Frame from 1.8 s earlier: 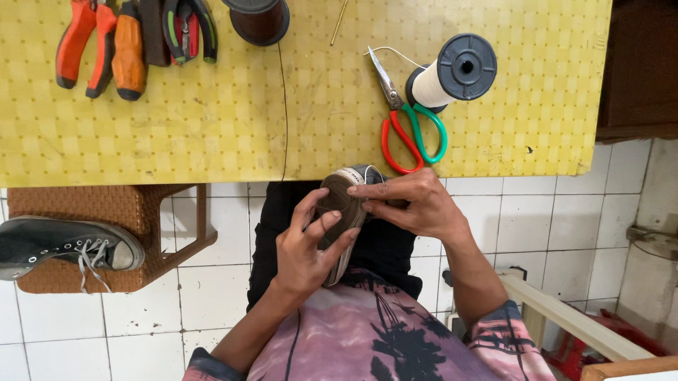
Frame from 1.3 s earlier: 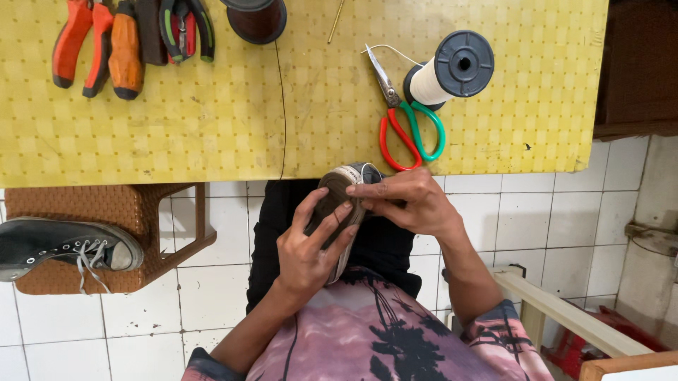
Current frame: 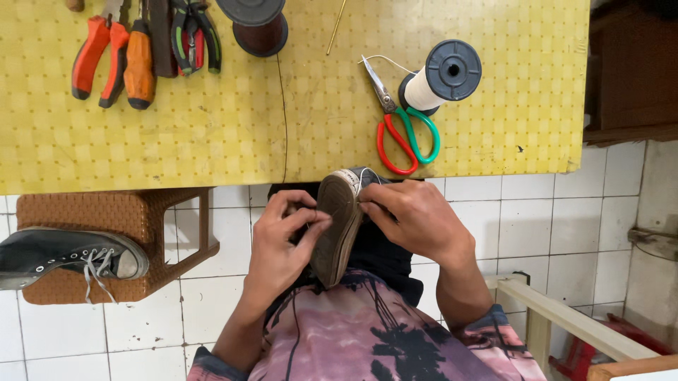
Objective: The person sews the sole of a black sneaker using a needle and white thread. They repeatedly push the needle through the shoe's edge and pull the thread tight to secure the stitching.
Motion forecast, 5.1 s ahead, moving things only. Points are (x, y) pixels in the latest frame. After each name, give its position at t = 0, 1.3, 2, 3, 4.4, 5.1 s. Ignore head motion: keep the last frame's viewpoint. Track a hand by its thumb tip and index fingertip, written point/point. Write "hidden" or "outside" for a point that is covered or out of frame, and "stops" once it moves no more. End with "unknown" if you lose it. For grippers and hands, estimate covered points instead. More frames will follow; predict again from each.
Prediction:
stitching awl with wooden handle: (366, 206) hidden (376, 215) (401, 232) (478, 248) hidden
length of white thread: (368, 174) (369, 179) (364, 184) (363, 184) (381, 207) (359, 214)
left hand: (327, 219)/(327, 219) (364, 211)/(345, 171) (329, 220)/(320, 174) (329, 212)/(328, 209) (334, 214)/(320, 223) (335, 206)/(318, 215)
right hand: (368, 203)/(368, 208) (375, 200)/(368, 211) (396, 216)/(384, 222) (378, 244)/(382, 184) (479, 252)/(477, 224) (339, 217)/(356, 207)

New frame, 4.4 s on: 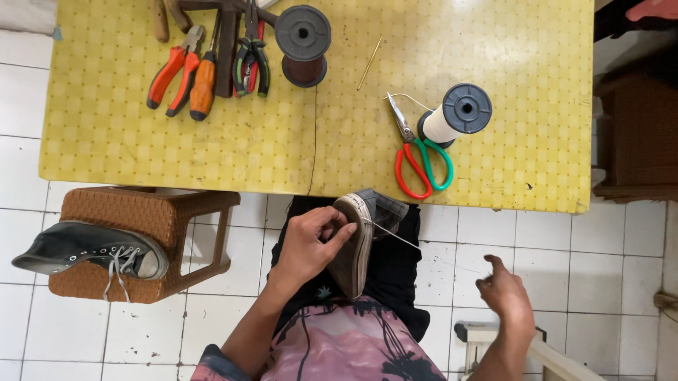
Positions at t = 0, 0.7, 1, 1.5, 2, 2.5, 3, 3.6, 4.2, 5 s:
black sneaker with brown sole: (358, 239) (356, 244) (357, 241) (361, 239) (362, 237) (363, 234) (360, 233) (366, 223) (374, 247) (366, 251)
stitching awl with wooden handle: (487, 282) hidden hidden hidden hidden hidden hidden hidden (411, 237) (393, 241)
length of white thread: (394, 235) (376, 231) (374, 230) (374, 231) (378, 225) (371, 228) (368, 229) (385, 220) (408, 225) (404, 215)
left hand: (354, 225)/(340, 233) (354, 219)/(339, 226) (353, 217)/(335, 220) (296, 192)/(289, 212) (342, 229)/(343, 223) (356, 232)/(357, 230) (348, 235)/(358, 236) (311, 212)/(321, 229) (388, 246)/(370, 213) (377, 251)/(364, 229)
right hand: (488, 285)/(487, 258) (357, 229)/(374, 222) (353, 234)/(377, 233) (360, 232)/(375, 255) (355, 235)/(369, 228) (357, 233)/(367, 235) (357, 233)/(371, 235) (368, 225)/(384, 224) (406, 236)/(403, 226) (390, 241)/(380, 232)

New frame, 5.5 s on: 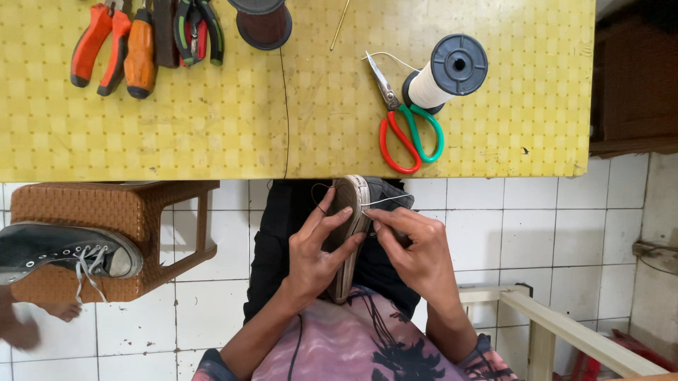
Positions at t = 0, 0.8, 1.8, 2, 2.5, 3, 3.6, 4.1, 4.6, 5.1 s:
black sneaker with brown sole: (350, 235) (349, 234) (349, 234) (346, 236) (344, 241) (342, 242) (346, 241) (342, 241) (339, 242) (335, 242)
stitching awl with wooden handle: (381, 223) (385, 219) (383, 214) (381, 215) (366, 213) hidden hidden hidden (385, 222) (371, 226)
length of white thread: (387, 199) (387, 199) (387, 199) (387, 199) (387, 199) (387, 199) (387, 199) (387, 199) (380, 194) (367, 208)
left hand: (362, 235)/(350, 210) (364, 231)/(354, 209) (367, 232)/(358, 218) (359, 236)/(349, 221) (340, 212)/(346, 201) (321, 223)/(328, 235) (350, 222)/(353, 217) (363, 225)/(367, 197) (345, 216)/(346, 190) (325, 218)/(337, 203)
right hand: (377, 219)/(365, 212) (379, 217)/(357, 196) (366, 214)/(358, 205) (367, 213)/(355, 195) (369, 214)/(368, 216) (373, 216)/(373, 218) (372, 213)/(372, 222) (382, 213)/(365, 219) (402, 224)/(395, 229) (373, 213)/(365, 217)

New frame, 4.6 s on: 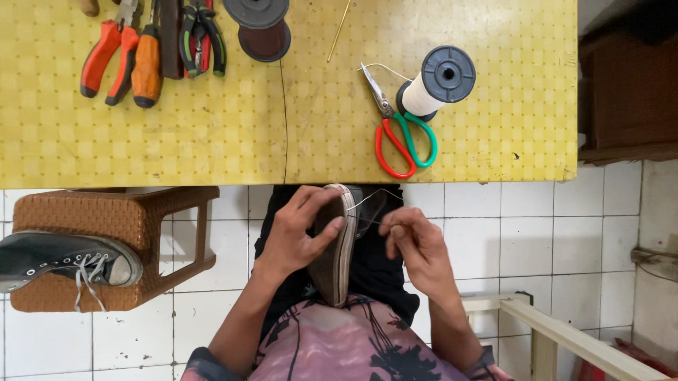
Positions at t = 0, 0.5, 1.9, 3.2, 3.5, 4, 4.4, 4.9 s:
stitching awl with wooden handle: (381, 223) (367, 228) hidden hidden hidden hidden hidden hidden
length of white thread: (375, 194) (365, 206) (371, 209) (335, 219) (348, 222) (339, 223) (341, 221) (368, 207)
left hand: (342, 218)/(343, 193) (323, 221)/(334, 206) (313, 226)/(321, 230) (264, 216)/(262, 225) (320, 221)/(327, 213) (317, 218)/(324, 211) (319, 215)/(325, 213) (297, 208)/(302, 228)
right hand: (398, 226)/(391, 230) (370, 215)/(362, 219) (511, 201)/(513, 193) (325, 227)/(328, 221) (326, 229)/(341, 216) (321, 224)/(338, 230) (323, 227)/(341, 228) (386, 206)/(385, 190)

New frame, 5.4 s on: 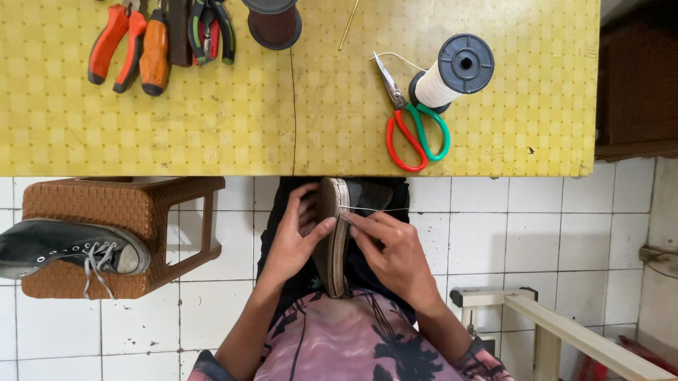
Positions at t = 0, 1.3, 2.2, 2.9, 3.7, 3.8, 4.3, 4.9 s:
stitching awl with wooden handle: (360, 228) (364, 215) (369, 214) (367, 212) (347, 209) (348, 210) (361, 216) (378, 224)
left hand: (339, 217)/(319, 182) (334, 212)/(321, 186) (346, 208)/(319, 185) (344, 207)/(319, 181) (326, 205)/(326, 211) (336, 207)/(336, 208) (346, 226)/(345, 197) (345, 223)/(346, 199)
right hand: (355, 227)/(345, 214) (353, 212)/(333, 196) (354, 208)/(336, 198) (353, 208)/(343, 195) (357, 214)/(352, 215) (358, 213)/(355, 217) (356, 213)/(361, 227) (393, 225)/(382, 231)

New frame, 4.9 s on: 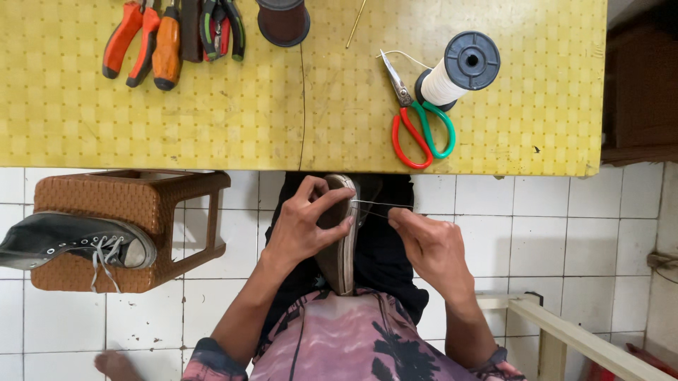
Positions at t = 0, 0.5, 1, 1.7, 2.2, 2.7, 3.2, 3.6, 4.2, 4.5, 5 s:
black sneaker with brown sole: (341, 233) (338, 231) (337, 232) (337, 237) (343, 251) (357, 251) (357, 239) stops
stitching awl with wooden handle: (383, 217) (363, 229) (363, 223) hidden hidden hidden hidden hidden hidden hidden hidden
length of white thread: (381, 204) (359, 214) (354, 195) (350, 191) (354, 198) (393, 211) (385, 196) (369, 200) (369, 193) (366, 202) (370, 205)
left hand: (351, 216)/(352, 192) (329, 208)/(334, 199) (325, 202)/(336, 188) (319, 206)/(330, 195) (337, 217)/(345, 204) (338, 222)/(349, 208) (344, 213)/(356, 198) (318, 205)/(329, 204) (305, 203)/(302, 215) (350, 197)/(354, 191) (354, 201)/(356, 197)
right hand: (399, 218)/(387, 225) (367, 213)/(365, 220) (364, 202)/(362, 204) (347, 191)/(345, 186) (362, 199)/(354, 201) (453, 252)/(462, 250) (372, 212)/(389, 188) (350, 211)/(375, 206) (350, 212)/(365, 189) (348, 211)/(366, 207) (352, 208)/(370, 212)

